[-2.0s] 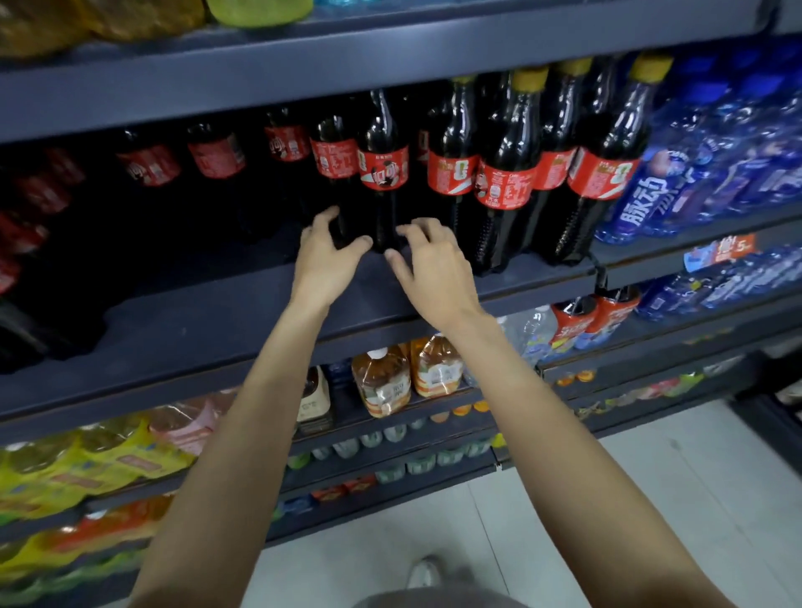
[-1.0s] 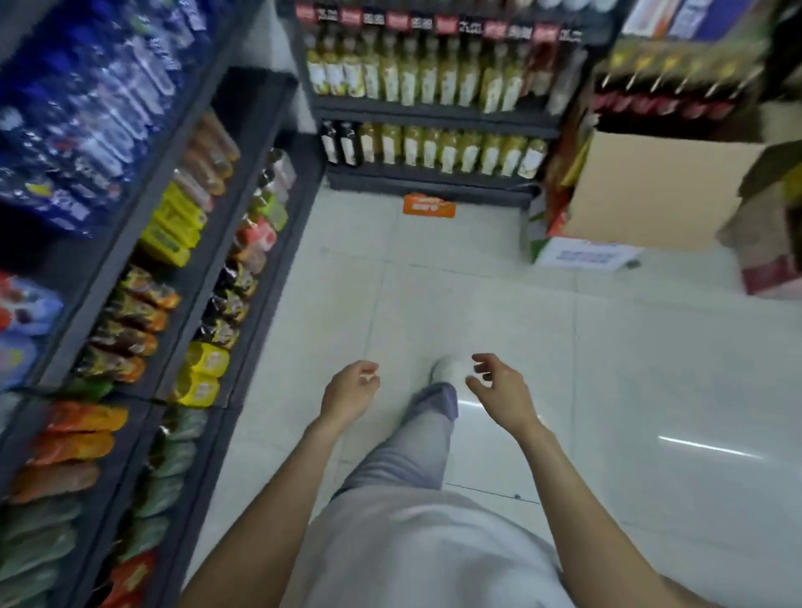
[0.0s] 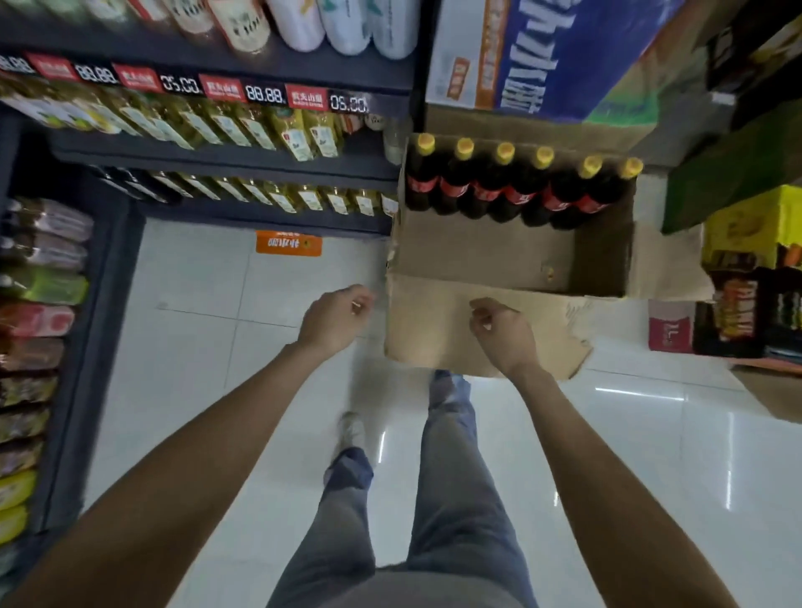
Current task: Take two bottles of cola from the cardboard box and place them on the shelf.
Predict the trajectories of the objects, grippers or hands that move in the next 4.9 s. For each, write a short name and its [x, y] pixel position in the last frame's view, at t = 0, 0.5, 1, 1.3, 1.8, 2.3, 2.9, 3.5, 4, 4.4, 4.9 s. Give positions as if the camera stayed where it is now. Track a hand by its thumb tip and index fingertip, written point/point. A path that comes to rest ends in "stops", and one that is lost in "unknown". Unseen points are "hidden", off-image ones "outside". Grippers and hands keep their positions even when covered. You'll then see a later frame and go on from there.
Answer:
yellow-capped cola bottle: [454, 179] [458, 172] [456, 190] [454, 207] [384, 229] outside outside hidden hidden hidden hidden
yellow-capped cola bottle: [487, 184] [496, 176] [493, 183] [492, 194] [512, 185] [68, 488] outside hidden hidden hidden hidden
left hand: [368, 304]/[375, 298] [459, 186]/[443, 166] [467, 208]/[442, 177] [465, 224]/[440, 194] [411, 234]/[358, 215] outside outside unknown
right hand: [477, 321]/[472, 307] [494, 190]/[511, 158] [481, 200]/[502, 162] [479, 207]/[495, 174] [485, 199]/[521, 153] [61, 506]/[25, 422] outside unknown

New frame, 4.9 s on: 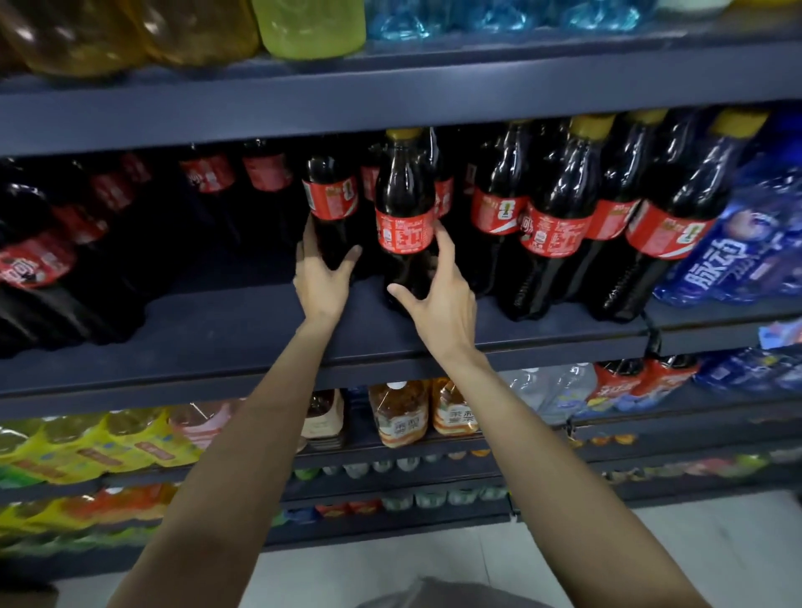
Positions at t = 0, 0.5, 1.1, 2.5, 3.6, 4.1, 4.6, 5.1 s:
left hand: [359, 245]/[312, 215] [387, 302]/[332, 265] outside unknown
right hand: [392, 286]/[442, 220] [461, 340]/[477, 293] outside unknown

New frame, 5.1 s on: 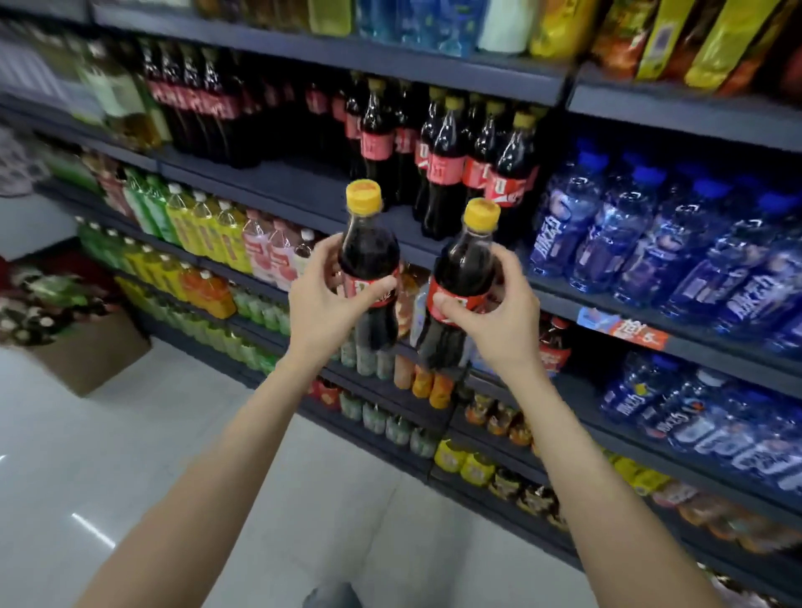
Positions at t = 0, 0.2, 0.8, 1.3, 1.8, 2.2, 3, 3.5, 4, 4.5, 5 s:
yellow-capped cola bottle: [370, 270] [337, 190] [331, 140] [341, 141] stops
yellow-capped cola bottle: [457, 286] [407, 213] [383, 154] [394, 154] stops
left hand: [392, 277]/[355, 240] [356, 198]/[325, 174] [344, 139]/[325, 123] [352, 164]/[331, 128] [351, 170]/[331, 135] [359, 207]/[363, 186] outside unknown
right hand: [437, 294]/[470, 249] [387, 221]/[424, 181] [369, 158]/[406, 136] [384, 179]/[418, 133] [381, 178]/[417, 145] [392, 226]/[407, 210] outside unknown

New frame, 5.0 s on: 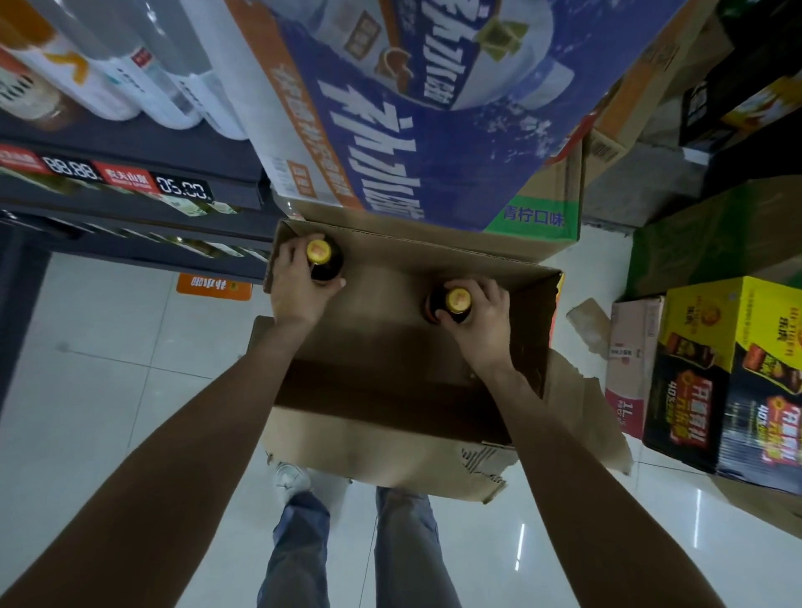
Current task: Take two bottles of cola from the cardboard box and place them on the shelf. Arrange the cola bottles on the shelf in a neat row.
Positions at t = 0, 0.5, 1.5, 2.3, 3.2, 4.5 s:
yellow-capped cola bottle: [322, 258] [297, 287] hidden hidden hidden hidden
yellow-capped cola bottle: [450, 303] [414, 308] outside hidden hidden hidden
left hand: [342, 278]/[317, 238] [312, 303]/[273, 260] unknown
right hand: [441, 317]/[449, 288] [389, 335]/[412, 285] unknown

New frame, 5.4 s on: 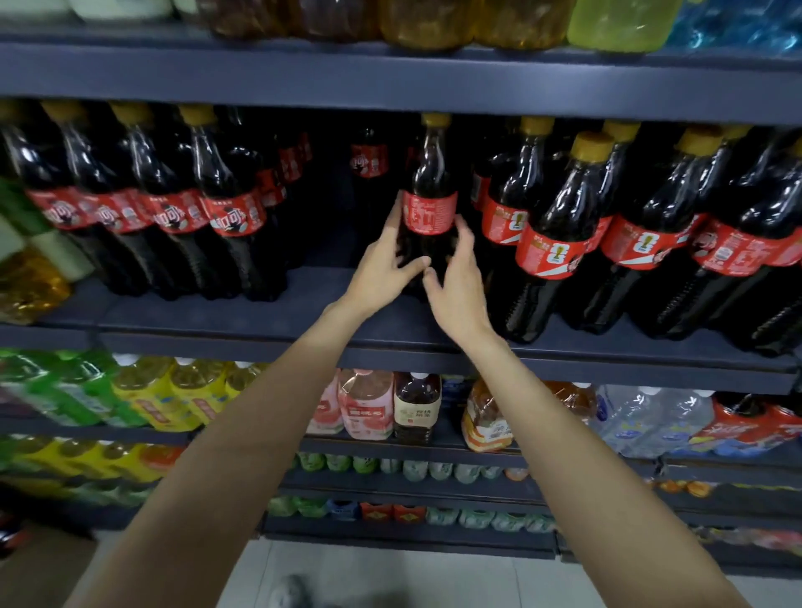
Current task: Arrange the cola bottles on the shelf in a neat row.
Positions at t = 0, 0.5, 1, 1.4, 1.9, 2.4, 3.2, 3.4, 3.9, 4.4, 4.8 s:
yellow-capped cola bottle: [429, 211] [395, 211] [352, 204] [311, 190] [308, 189] [320, 179] [326, 168] [327, 165] [322, 168] stops
red-labelled cola bottle: [428, 163] [428, 163] [428, 163] [428, 163] [428, 163] [428, 163] [428, 163] [428, 163] [428, 163] [428, 163] [411, 176]
left hand: [426, 262]/[397, 197] [417, 230]/[382, 173] [368, 220]/[327, 156] [323, 212]/[287, 157] [344, 241]/[294, 174] [342, 235]/[314, 173] [330, 230]/[320, 169] [326, 220]/[315, 163] [339, 247]/[313, 199] [400, 210]/[385, 175] [415, 210]/[392, 171]
right hand: [426, 268]/[456, 212] [395, 271]/[425, 235] [340, 252]/[388, 216] [323, 220]/[344, 200] [379, 206]/[391, 172] [362, 203]/[387, 151] [345, 218]/[352, 164] [337, 206]/[353, 160] [329, 208]/[352, 160] [418, 219]/[440, 183] [417, 234]/[439, 186]

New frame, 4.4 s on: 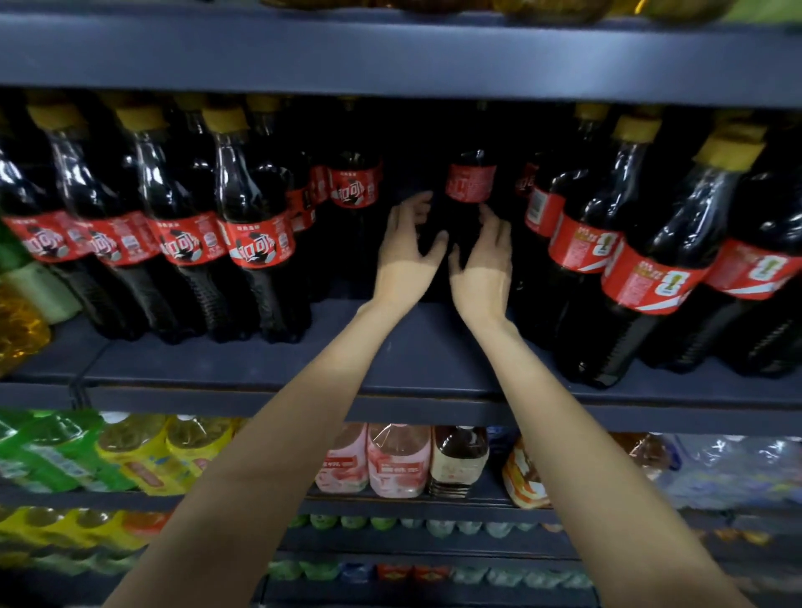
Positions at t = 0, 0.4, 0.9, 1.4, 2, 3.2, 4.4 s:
yellow-capped cola bottle: [585, 244] [585, 244] [585, 244] [585, 244] [585, 244] [486, 259] [330, 238]
yellow-capped cola bottle: [652, 277] [652, 277] [652, 277] [652, 277] [652, 277] [630, 283] [425, 181]
red-labelled cola bottle: [470, 184] [452, 198] [418, 230] [345, 215] [343, 215] [375, 207] [375, 207]
left hand: [440, 235]/[423, 196] [455, 235]/[426, 193] [390, 264]/[380, 215] [272, 275]/[198, 214] [272, 286]/[223, 226] [485, 319]/[442, 251] [358, 296]/[300, 256]
right hand: [459, 245]/[483, 205] [456, 262]/[481, 209] [377, 286]/[424, 241] [318, 252]/[378, 233] [321, 272]/[380, 226] [570, 336]/[626, 288] [404, 234]/[450, 189]

